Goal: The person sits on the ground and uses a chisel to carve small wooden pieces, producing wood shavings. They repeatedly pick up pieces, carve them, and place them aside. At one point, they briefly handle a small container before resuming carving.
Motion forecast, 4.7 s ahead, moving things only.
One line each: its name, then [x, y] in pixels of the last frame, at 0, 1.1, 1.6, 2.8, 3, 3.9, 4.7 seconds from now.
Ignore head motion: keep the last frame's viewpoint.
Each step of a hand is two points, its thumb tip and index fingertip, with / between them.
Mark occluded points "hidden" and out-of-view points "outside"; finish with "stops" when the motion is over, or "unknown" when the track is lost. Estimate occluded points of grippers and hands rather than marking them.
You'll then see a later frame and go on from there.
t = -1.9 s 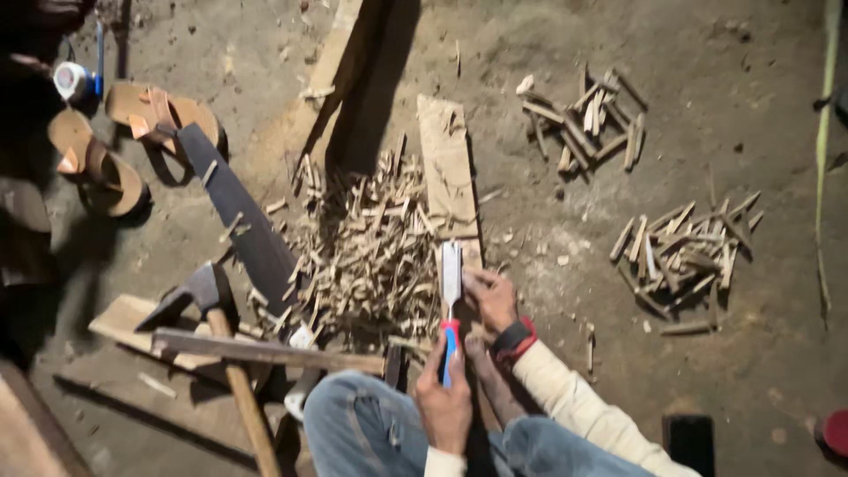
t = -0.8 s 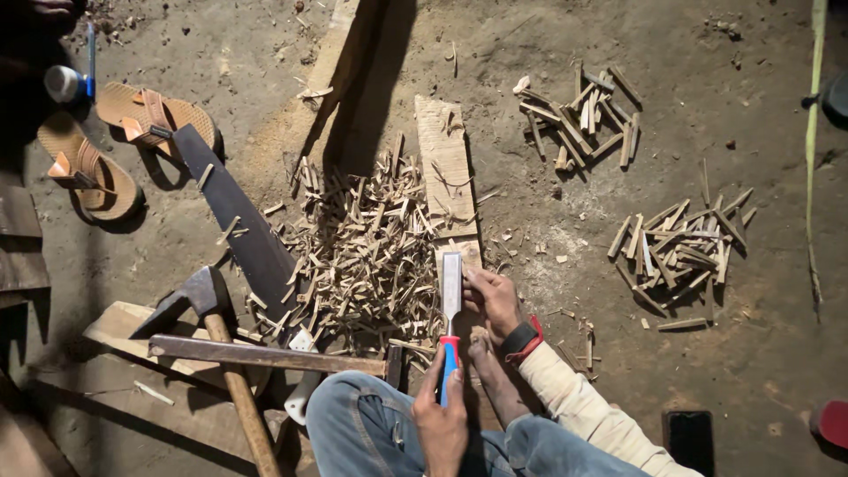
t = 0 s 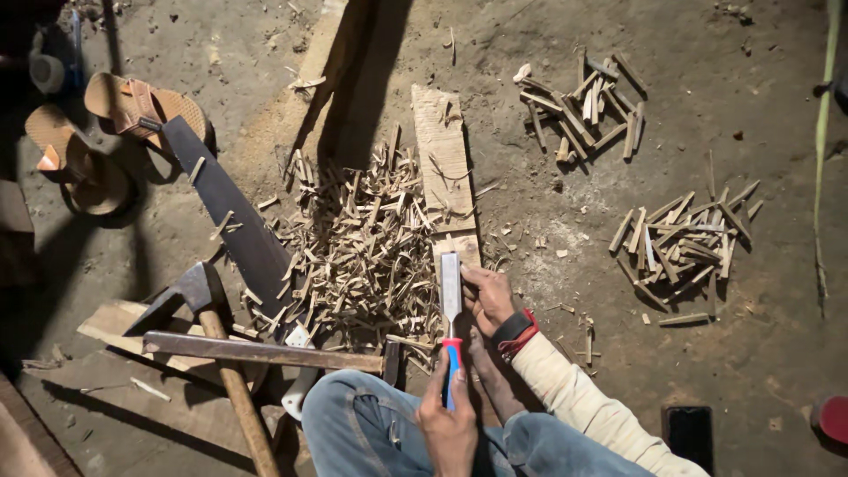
chisel with red and blue handle: [452, 329] [455, 295] [442, 324] [446, 310] [446, 322] [433, 317] [440, 310]
left hand: [459, 371]/[443, 346] [461, 329]/[446, 308] [447, 366]/[432, 339] [451, 353]/[440, 332] [450, 359]/[438, 339] [439, 360]/[428, 335] [445, 349]/[433, 324]
right hand: [466, 270]/[460, 272] [460, 257]/[446, 258] [462, 260]/[459, 256] [457, 267]/[453, 259] [457, 269]/[451, 262] [461, 261]/[454, 259] [460, 264]/[453, 267]

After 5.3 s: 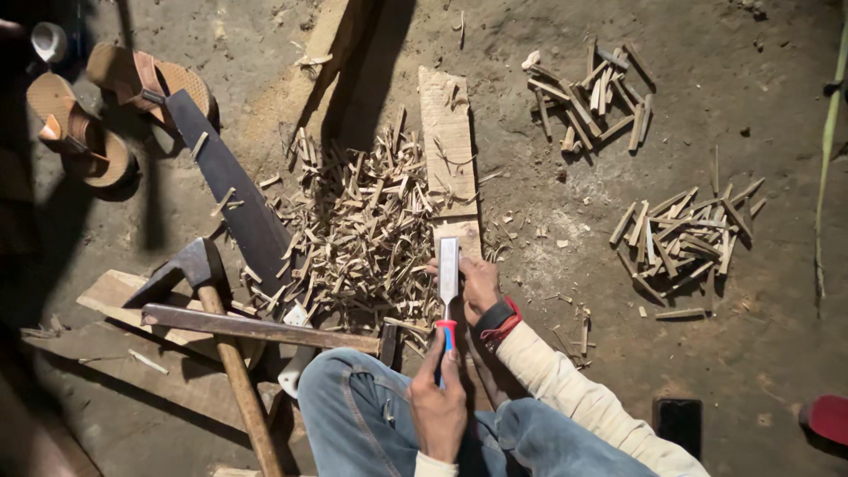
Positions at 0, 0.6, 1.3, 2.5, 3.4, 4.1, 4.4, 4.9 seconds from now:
chisel with red and blue handle: [447, 313] [449, 286] [430, 290] [432, 299] [428, 302] [437, 299] stops
small wooden peg: hidden hidden [446, 254] [610, 214] hidden hidden hidden hidden
small wooden peg: hidden hidden hidden hidden [592, 126] [478, 251] [477, 234] [480, 251]
left hand: [448, 359]/[440, 336] [452, 320]/[442, 299] [428, 331]/[423, 308] [437, 338]/[421, 319] [434, 338]/[418, 320] [441, 333]/[425, 316] stops
right hand: [459, 254]/[444, 252] [455, 249]/[439, 249] [449, 252]/[443, 256] [597, 234]/[607, 224] [581, 126]/[585, 116] [485, 270]/[489, 257] [476, 246]/[479, 217] [485, 276]/[491, 254]

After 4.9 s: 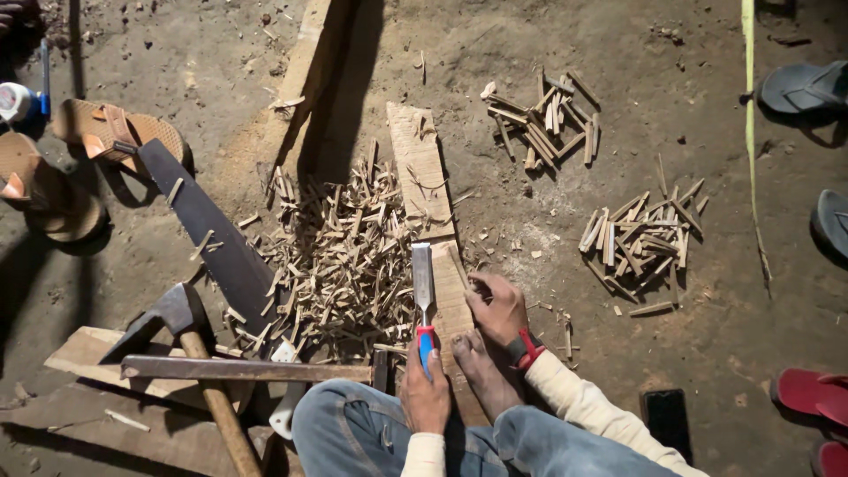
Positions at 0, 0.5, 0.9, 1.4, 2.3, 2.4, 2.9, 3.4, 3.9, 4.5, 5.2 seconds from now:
chisel with red and blue handle: [425, 318] [422, 326] [431, 333] [438, 348] [434, 317] [432, 306] [394, 348] [430, 349] [431, 348] [425, 349] [435, 346]
small wooden peg: [460, 269] [442, 258] [434, 256] [432, 257] [428, 246] [429, 247] [435, 253] [441, 224] [446, 261] [435, 261] [431, 261]
left hand: [432, 353]/[415, 338] [435, 374]/[414, 346] [438, 380]/[424, 350] [452, 392]/[433, 365] [446, 350]/[430, 332] [443, 344]/[429, 327] [407, 392]/[392, 369] [439, 390]/[423, 368] [441, 389]/[425, 367] [438, 397]/[421, 371] [447, 389]/[436, 367]
right hand: [467, 293]/[471, 271] [454, 277]/[455, 263] [447, 284]/[448, 270] [446, 284]/[456, 250] [445, 282]/[461, 249] [445, 281]/[461, 249] [451, 273]/[455, 253] [439, 231]/[439, 213] [458, 278]/[460, 267] [443, 281]/[444, 262] [443, 285]/[456, 255]

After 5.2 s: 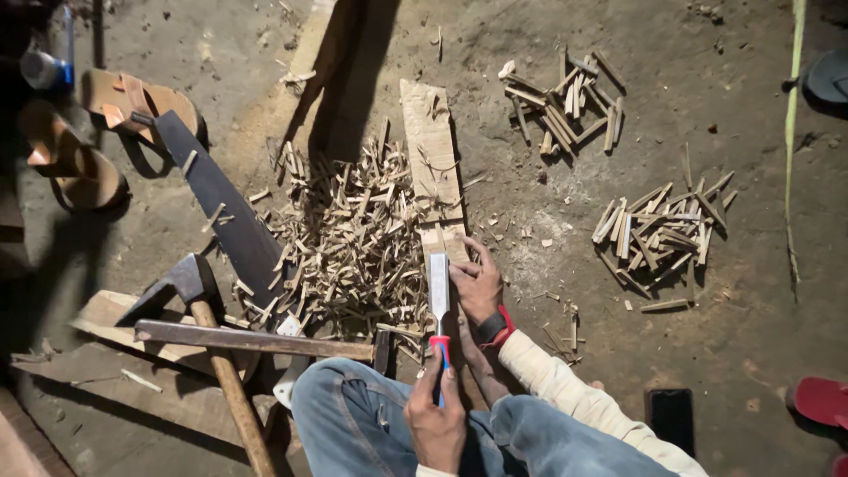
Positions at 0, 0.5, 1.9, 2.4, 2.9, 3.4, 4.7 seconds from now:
chisel with red and blue handle: [439, 329] [436, 296] [443, 318] [438, 317] [439, 315] [418, 292] [439, 318]
left hand: [448, 372]/[438, 350] [443, 340]/[434, 323] [450, 361]/[435, 337] [446, 360]/[435, 338] [444, 352]/[434, 334] [416, 334]/[410, 314] [444, 352]/[433, 329]
right hand: [451, 269]/[466, 239] [450, 265]/[465, 234] [447, 262]/[444, 247] [446, 265]/[446, 254] [444, 261]/[444, 252] [445, 259]/[445, 241] [453, 259]/[440, 259]

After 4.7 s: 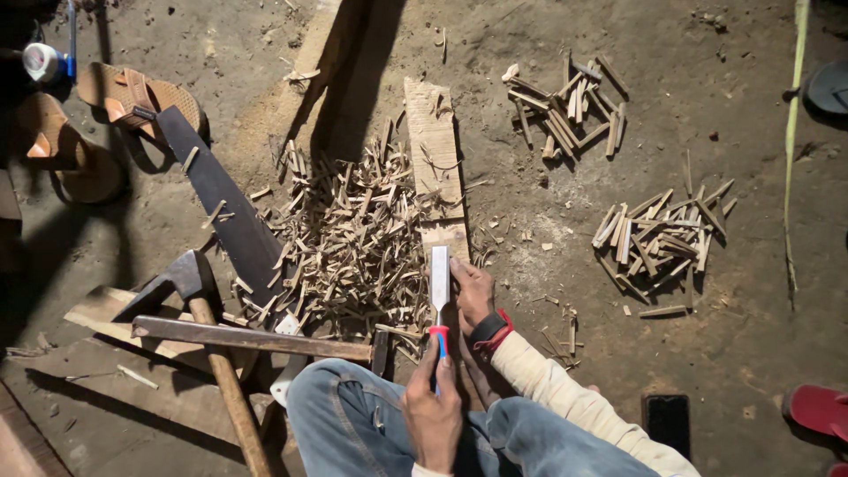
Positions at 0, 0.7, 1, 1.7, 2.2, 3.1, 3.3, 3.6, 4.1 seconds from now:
chisel with red and blue handle: [439, 319] [439, 286] [421, 324] [423, 328] [423, 331] [431, 320] [431, 320] [424, 324] [437, 335]
small wooden peg: hidden hidden [494, 248] hidden hidden [592, 265] stops
small wooden peg: hidden hidden hidden hidden [517, 95] [454, 233] [452, 238] [447, 240] [442, 242]
left hand: [443, 354]/[433, 330] [442, 318]/[431, 301] [426, 360]/[414, 337] [429, 368]/[414, 346] [429, 367]/[416, 347] [440, 358]/[426, 336] [438, 359]/[423, 335] [434, 374]/[417, 345] [446, 387]/[430, 357]
right hand: [453, 260]/[440, 260] [451, 256]/[435, 262] [505, 265]/[492, 264] [554, 151]/[563, 136] [511, 113]/[510, 103] [467, 251]/[471, 235] [462, 251]/[462, 236] [450, 256]/[448, 241] [449, 261]/[461, 235]

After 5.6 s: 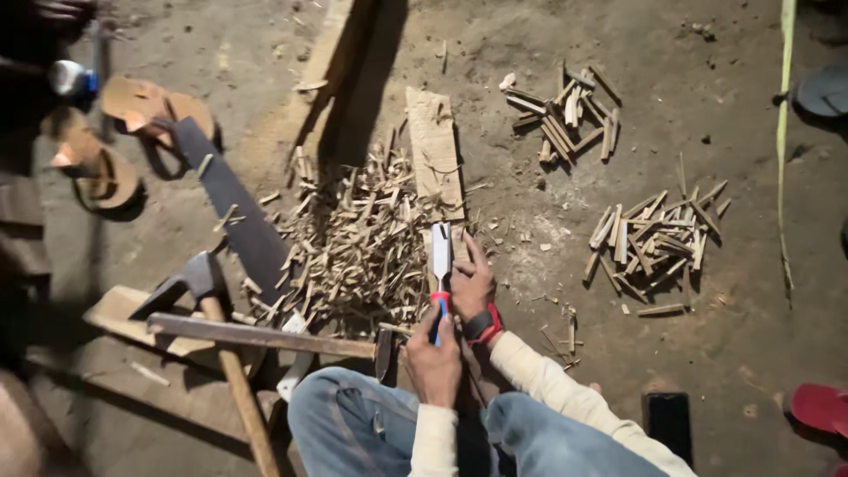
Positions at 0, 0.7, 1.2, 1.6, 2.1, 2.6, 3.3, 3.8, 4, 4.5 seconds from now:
chisel with red and blue handle: [441, 286] [427, 316] [439, 323] [440, 316] [438, 318] [438, 308] [437, 280] [422, 307] [430, 309] [446, 335]
left hand: [445, 317]/[434, 303] [432, 357]/[423, 337] [447, 371]/[434, 345] [445, 349]/[434, 327] [443, 361]/[432, 341] [441, 342]/[430, 321] [441, 313]/[434, 298] [427, 348]/[417, 327] [436, 352]/[425, 330] [452, 379]/[440, 356]

